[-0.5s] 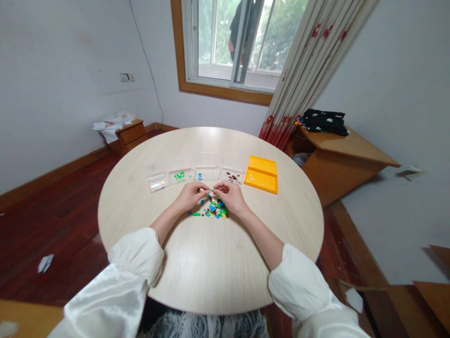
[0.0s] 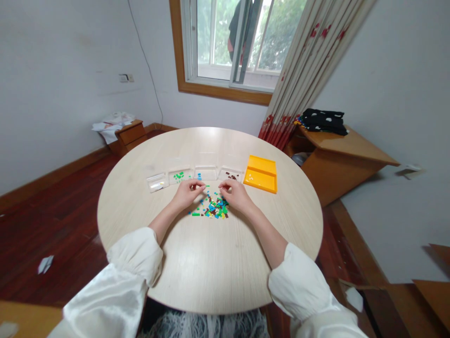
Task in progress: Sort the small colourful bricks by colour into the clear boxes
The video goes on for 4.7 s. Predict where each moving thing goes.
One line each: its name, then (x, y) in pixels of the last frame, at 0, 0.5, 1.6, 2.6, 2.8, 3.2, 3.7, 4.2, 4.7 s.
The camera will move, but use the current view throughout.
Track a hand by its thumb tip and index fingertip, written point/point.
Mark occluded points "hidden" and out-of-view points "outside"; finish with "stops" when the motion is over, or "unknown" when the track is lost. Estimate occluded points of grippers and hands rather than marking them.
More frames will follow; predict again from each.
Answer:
small green brick: (207, 187) (206, 186) (196, 179) hidden hidden hidden hidden hidden hidden
left hand: (205, 187)/(205, 189) (203, 186)/(203, 188) (197, 179)/(194, 189) (176, 177)/(176, 178) (175, 176)/(177, 177) (200, 184)/(199, 183) (211, 194)/(212, 192) (211, 194)/(209, 194) (210, 193)/(208, 194)
right hand: (221, 190)/(218, 190) (218, 199)/(217, 200) (219, 191)/(218, 195) (223, 189)/(216, 190) (222, 189)/(216, 190) (217, 190)/(217, 187) (212, 192)/(216, 190) (212, 192)/(216, 190) (217, 189)/(218, 188)

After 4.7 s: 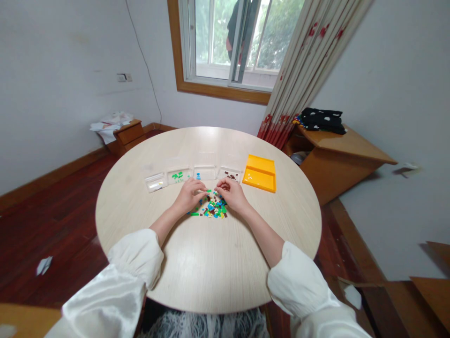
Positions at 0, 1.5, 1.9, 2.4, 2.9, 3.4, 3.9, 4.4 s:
flat green brick: (209, 191) (204, 186) (199, 185) (200, 185) (198, 182) (195, 179) (175, 171) hidden
left hand: (210, 192)/(207, 194) (204, 187)/(203, 188) (200, 189)/(198, 189) (199, 189)/(201, 188) (197, 184)/(201, 179) (197, 181)/(196, 182) (175, 173)/(175, 169) (174, 170)/(175, 170)

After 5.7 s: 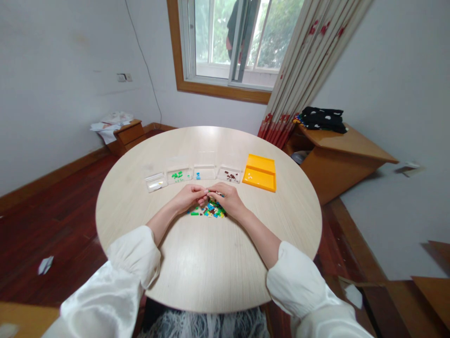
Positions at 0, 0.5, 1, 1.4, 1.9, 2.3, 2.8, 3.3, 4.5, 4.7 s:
tiny green brick: (208, 192) (207, 190) (204, 186) (177, 176) hidden hidden hidden hidden hidden hidden
long green brick: (195, 214) (195, 214) (195, 214) (195, 214) (195, 214) (195, 214) (195, 214) (194, 212) (200, 192) (200, 192)
left hand: (210, 192)/(205, 199) (208, 190)/(205, 197) (206, 187)/(203, 190) (179, 174)/(177, 176) (175, 175)/(176, 179) (179, 174)/(177, 182) (201, 198)/(196, 199) (196, 215)/(196, 213) (202, 195)/(200, 191) (202, 195)/(201, 192)
right hand: (208, 193)/(204, 193) (210, 192)/(204, 188) (215, 189)/(209, 187) (218, 191)/(213, 190) (224, 193)/(220, 194) (225, 202)/(221, 203) (223, 201)/(221, 204) (225, 189)/(225, 194) (219, 190)/(218, 190) (218, 189)/(219, 189)

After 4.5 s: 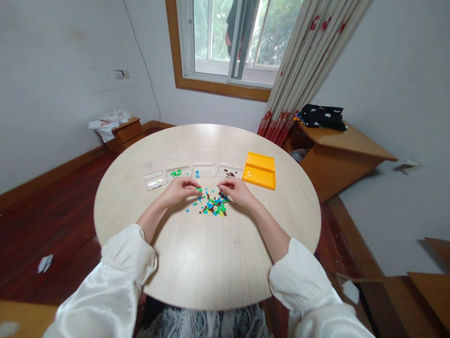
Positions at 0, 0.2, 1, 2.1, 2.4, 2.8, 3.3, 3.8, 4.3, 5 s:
long green brick: (199, 190) (200, 190) (199, 187) (181, 171) (177, 172) (177, 173) (177, 173) hidden hidden hidden
small green brick: hidden hidden hidden hidden hidden hidden hidden (213, 190) (209, 192) (174, 174)
left hand: (201, 193)/(200, 189) (201, 193)/(200, 190) (201, 190)/(201, 189) (182, 174)/(180, 175) (175, 173)/(175, 174) (173, 174)/(174, 175) (173, 173)/(174, 172) (207, 190)/(208, 185) (210, 192)/(210, 193) (177, 173)/(177, 173)
right hand: (218, 188)/(217, 188) (217, 187)/(218, 187) (217, 189)/(216, 185) (220, 187)/(217, 186) (220, 188)/(218, 187) (219, 189)/(217, 187) (218, 189)/(218, 185) (214, 191)/(217, 189) (213, 192)/(214, 192) (214, 200)/(208, 202)

